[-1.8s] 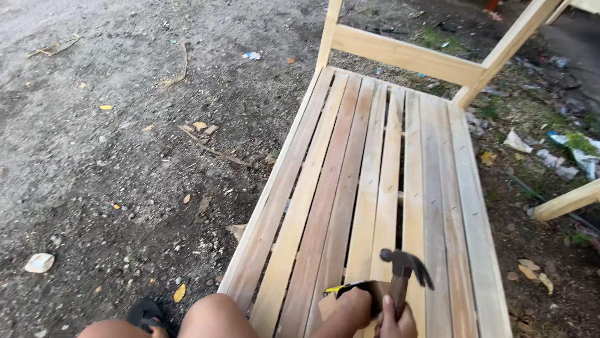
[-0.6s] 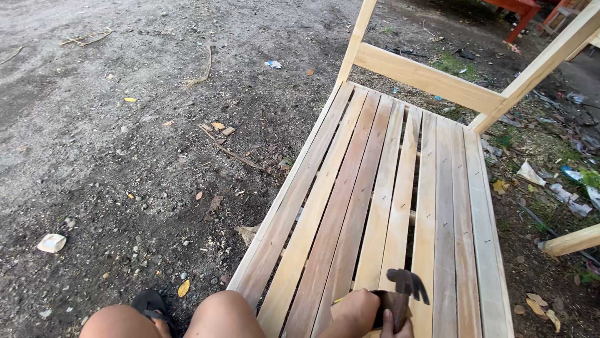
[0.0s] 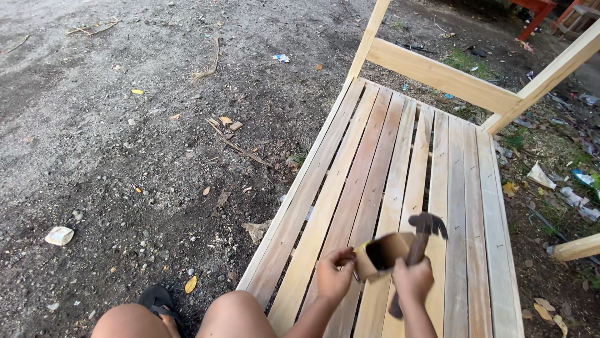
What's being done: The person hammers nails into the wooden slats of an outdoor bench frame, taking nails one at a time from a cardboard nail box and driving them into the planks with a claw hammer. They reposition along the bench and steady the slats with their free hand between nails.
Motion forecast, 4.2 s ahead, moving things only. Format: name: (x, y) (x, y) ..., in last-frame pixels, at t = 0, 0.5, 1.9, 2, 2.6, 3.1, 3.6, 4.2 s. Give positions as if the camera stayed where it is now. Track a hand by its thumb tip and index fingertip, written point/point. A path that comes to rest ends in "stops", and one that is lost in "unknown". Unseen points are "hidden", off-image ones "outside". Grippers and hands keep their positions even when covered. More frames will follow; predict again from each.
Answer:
claw hammer: (419, 244) (397, 223) (329, 279) (329, 279) (333, 279) (338, 279) (323, 290) (338, 288)
cardboard nail box: (384, 255) (369, 226) stops
small metal nail: (355, 273) (301, 259) (294, 271) (294, 271) (297, 271) (304, 271) stops
left hand: (353, 258)/(354, 249) (302, 255)/(305, 253) (294, 272)/(292, 271) (293, 272)/(292, 271) (296, 273)/(296, 272) (303, 273)/(302, 272) (304, 274)/(304, 273) (300, 277)/(300, 268)
right hand: (401, 258)/(411, 260) (378, 231)/(385, 234) (322, 296)/(333, 292) (323, 297)/(333, 292) (326, 296)/(335, 295) (330, 295)/(338, 293) (318, 308)/(327, 303) (330, 304)/(336, 302)

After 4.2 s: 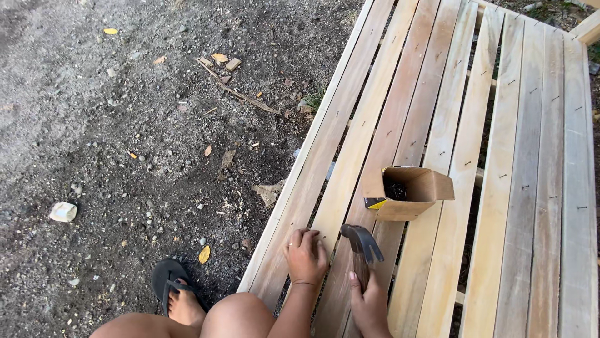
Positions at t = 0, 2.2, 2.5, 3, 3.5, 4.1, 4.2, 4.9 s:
claw hammer: (361, 253) hidden (384, 260) (393, 252) (395, 254) (396, 257) stops
small metal nail: hidden hidden hidden (352, 197) (336, 245) (332, 246) (334, 246) (342, 249)
left hand: (317, 243)/(316, 234) (377, 192)/(379, 185) (378, 192)/(377, 189) (354, 201)/(355, 199) (338, 247)/(338, 242) (334, 247)/(334, 244) (335, 247)/(335, 245) (343, 251)/(342, 249)

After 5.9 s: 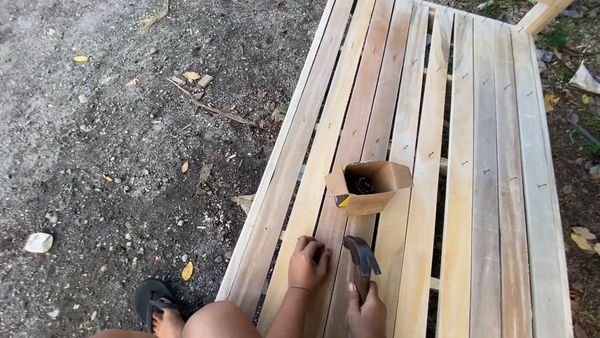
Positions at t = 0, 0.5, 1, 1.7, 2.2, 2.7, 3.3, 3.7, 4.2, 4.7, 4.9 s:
claw hammer: (360, 265) (358, 265) (347, 271) (387, 246) (380, 251) (380, 246) stops
small metal nail: hidden hidden hidden hidden hidden hidden (339, 221) (333, 258) (329, 252) (336, 255) (335, 257)
left hand: (327, 253)/(323, 250) (325, 280)/(324, 273) (325, 281)/(322, 270) (349, 201)/(351, 194) (347, 191)/(348, 182) (338, 187)/(338, 187) (342, 228)/(340, 228) (332, 263)/(332, 259) (331, 250)/(330, 248) (338, 255)/(338, 252) (337, 256)/(337, 254)
right hand: (352, 284)/(362, 287) (350, 283)/(358, 284) (341, 292)/(352, 282) (375, 258)/(378, 270) (369, 265)/(372, 280) (369, 260)/(373, 273) stops

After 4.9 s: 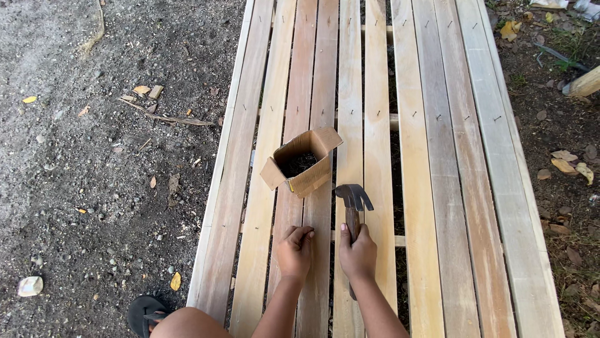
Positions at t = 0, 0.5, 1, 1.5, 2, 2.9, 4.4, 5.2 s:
claw hammer: (352, 211) (354, 212) (356, 227) (346, 254) (357, 240) (358, 238) (363, 191) (378, 214)
left hand: (310, 232)/(310, 230) (316, 235)/(314, 233) (321, 235)/(321, 233) (321, 237)/(319, 234) (319, 241)/(318, 237) (326, 268)/(321, 254) (299, 157)/(299, 158) (309, 218)/(307, 213)
right hand: (343, 225)/(350, 236) (344, 226)/(350, 237) (350, 250)/(355, 254) (342, 276)/(349, 272) (350, 259)/(358, 264) (354, 259)/(359, 262) (354, 206)/(361, 220) (370, 227)/(379, 234)

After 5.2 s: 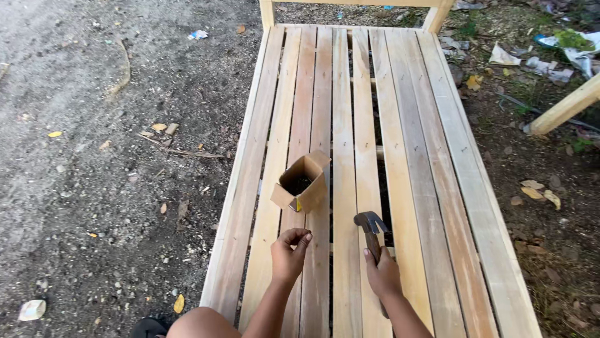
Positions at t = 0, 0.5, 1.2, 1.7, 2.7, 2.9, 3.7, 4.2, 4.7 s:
claw hammer: (371, 236) (372, 243) (370, 247) (376, 260) (373, 261) (383, 256) (361, 226) (360, 231) (361, 231)
small metal nail: (308, 235) (344, 247) (346, 253) (346, 251) stops
left hand: (310, 237)/(308, 233) (342, 250)/(340, 249) (343, 257)/(341, 256) (345, 256)/(345, 258) (341, 293)/(343, 284) (343, 291)/(344, 281) (334, 284)/(335, 273) (297, 195)/(297, 192) (295, 194)/(296, 194)
right hand: (364, 248)/(373, 254) (366, 257)/(373, 266) (364, 262)/(370, 272) (372, 281)/(378, 281) (367, 277)/(375, 284) (376, 283)/(379, 281) (355, 240)/(360, 248) (353, 245)/(356, 256) (352, 245)/(356, 255)

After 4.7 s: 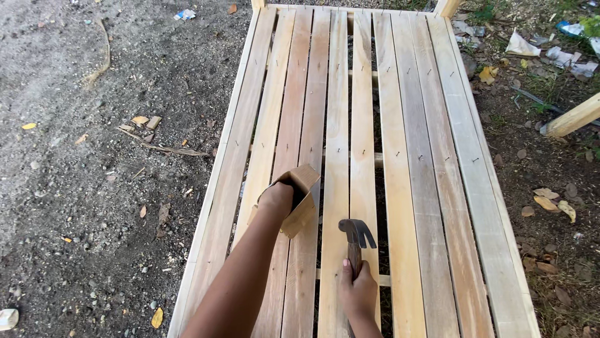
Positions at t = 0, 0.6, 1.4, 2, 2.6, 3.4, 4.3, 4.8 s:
claw hammer: (355, 245) (354, 243) (402, 260) (398, 272) (404, 274) (383, 299) (403, 286) (391, 295)
cardboard nail box: (295, 200) (294, 200) (282, 202) stops
small metal nail: hidden (284, 184) (337, 260) (353, 270) (361, 279) (358, 279) (362, 276) (362, 276)
left hand: (285, 199)/(286, 200) (287, 187)/(282, 184) (339, 260)/(336, 258) (355, 272)/(352, 272) (360, 277)/(358, 282) (358, 280)/(357, 281) (355, 318)/(356, 301) (357, 321)/(358, 302)
right hand: (345, 260)/(350, 270) (346, 258)/(350, 271) (397, 278)/(398, 289) (395, 290)/(398, 297) (400, 294)/(401, 305) (384, 325)/(394, 320) (395, 304)/(401, 313) (392, 320)/(395, 318)

